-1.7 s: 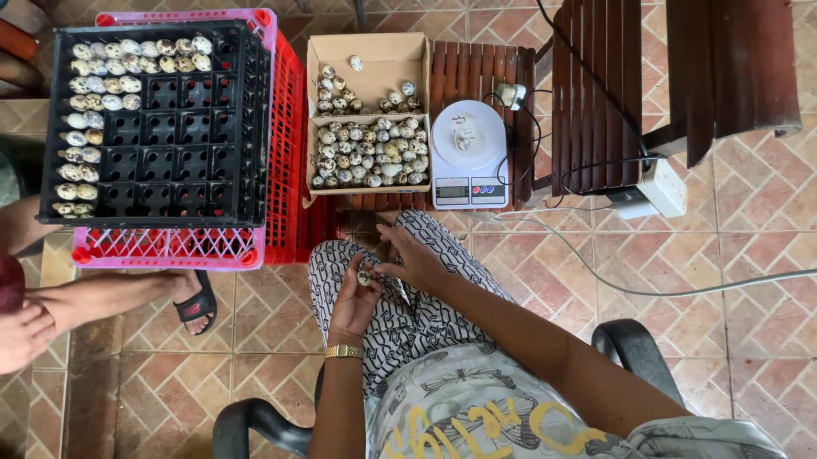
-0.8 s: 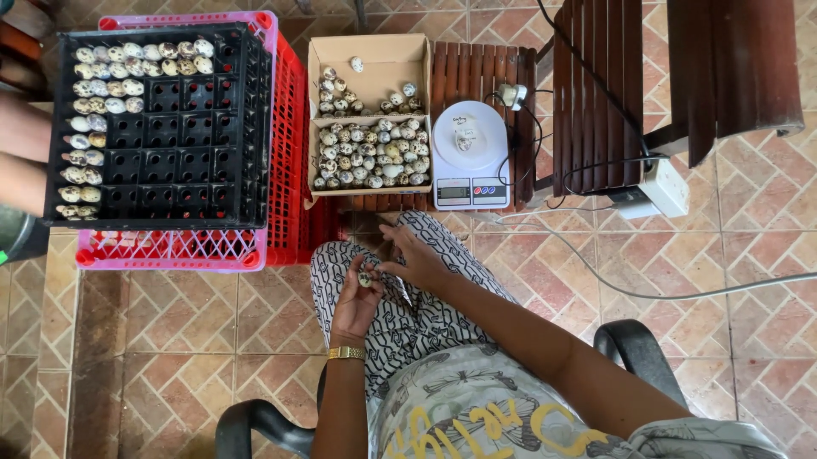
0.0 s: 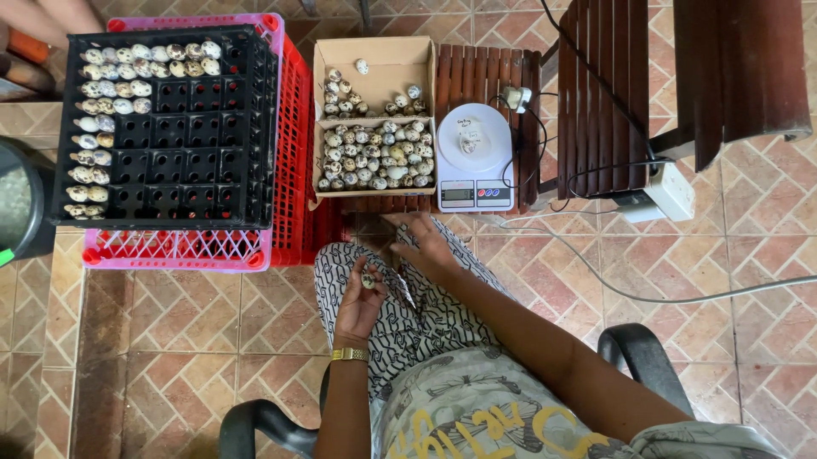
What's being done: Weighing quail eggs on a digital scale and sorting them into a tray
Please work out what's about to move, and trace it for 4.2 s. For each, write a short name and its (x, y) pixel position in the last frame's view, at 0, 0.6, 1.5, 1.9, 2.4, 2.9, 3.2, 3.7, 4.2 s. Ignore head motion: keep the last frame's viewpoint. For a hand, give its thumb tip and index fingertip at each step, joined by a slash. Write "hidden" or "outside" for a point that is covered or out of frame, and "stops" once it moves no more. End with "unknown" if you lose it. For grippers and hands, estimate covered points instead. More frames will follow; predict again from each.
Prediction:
speckled quail egg: (369, 280) (368, 281) (368, 279) (367, 277) (366, 277) (363, 276) (359, 272) stops
right hand: (393, 246)/(394, 215) (480, 153)/(482, 148) (468, 146)/(475, 141) (467, 146)/(475, 143) (471, 143)/(478, 140) (391, 139)/(397, 130) (379, 136)/(388, 130) (378, 124)/(384, 121) (383, 133)/(383, 117)

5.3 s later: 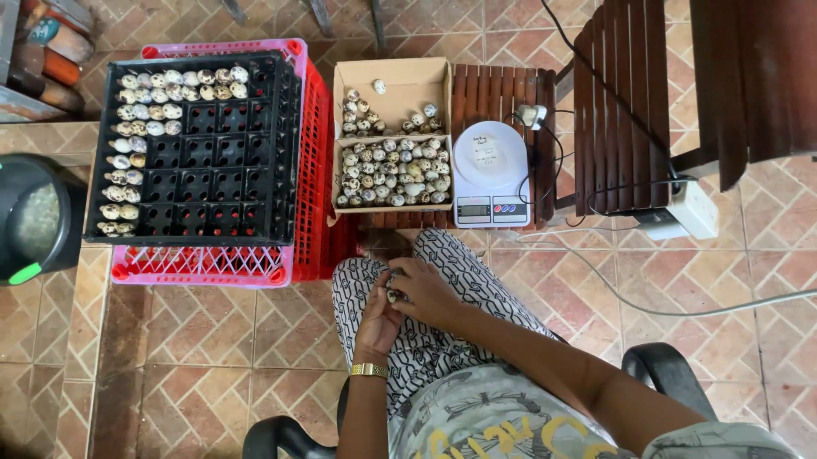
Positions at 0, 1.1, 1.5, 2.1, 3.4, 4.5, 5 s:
speckled quail egg: (394, 296) hidden hidden (487, 158) stops
left hand: (377, 288)/(386, 273) (375, 285)/(387, 270) (377, 285)/(389, 270) (363, 281)/(390, 263) stops
right hand: (392, 305)/(396, 290) (489, 156)/(503, 144) (473, 152)/(488, 135) (378, 342)/(359, 298) (381, 349)/(360, 300) (381, 350)/(360, 301) (436, 198)/(446, 179)

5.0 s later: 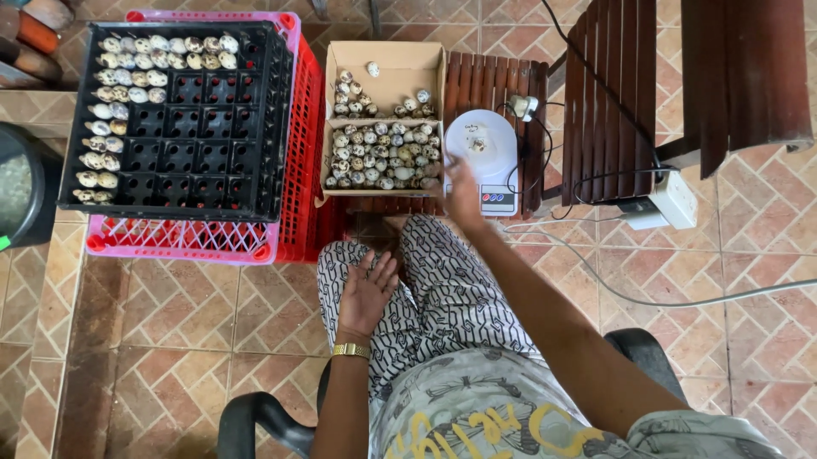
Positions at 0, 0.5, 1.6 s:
right hand: (425, 182)/(436, 163) (473, 149)/(486, 142) (473, 142)/(485, 137)

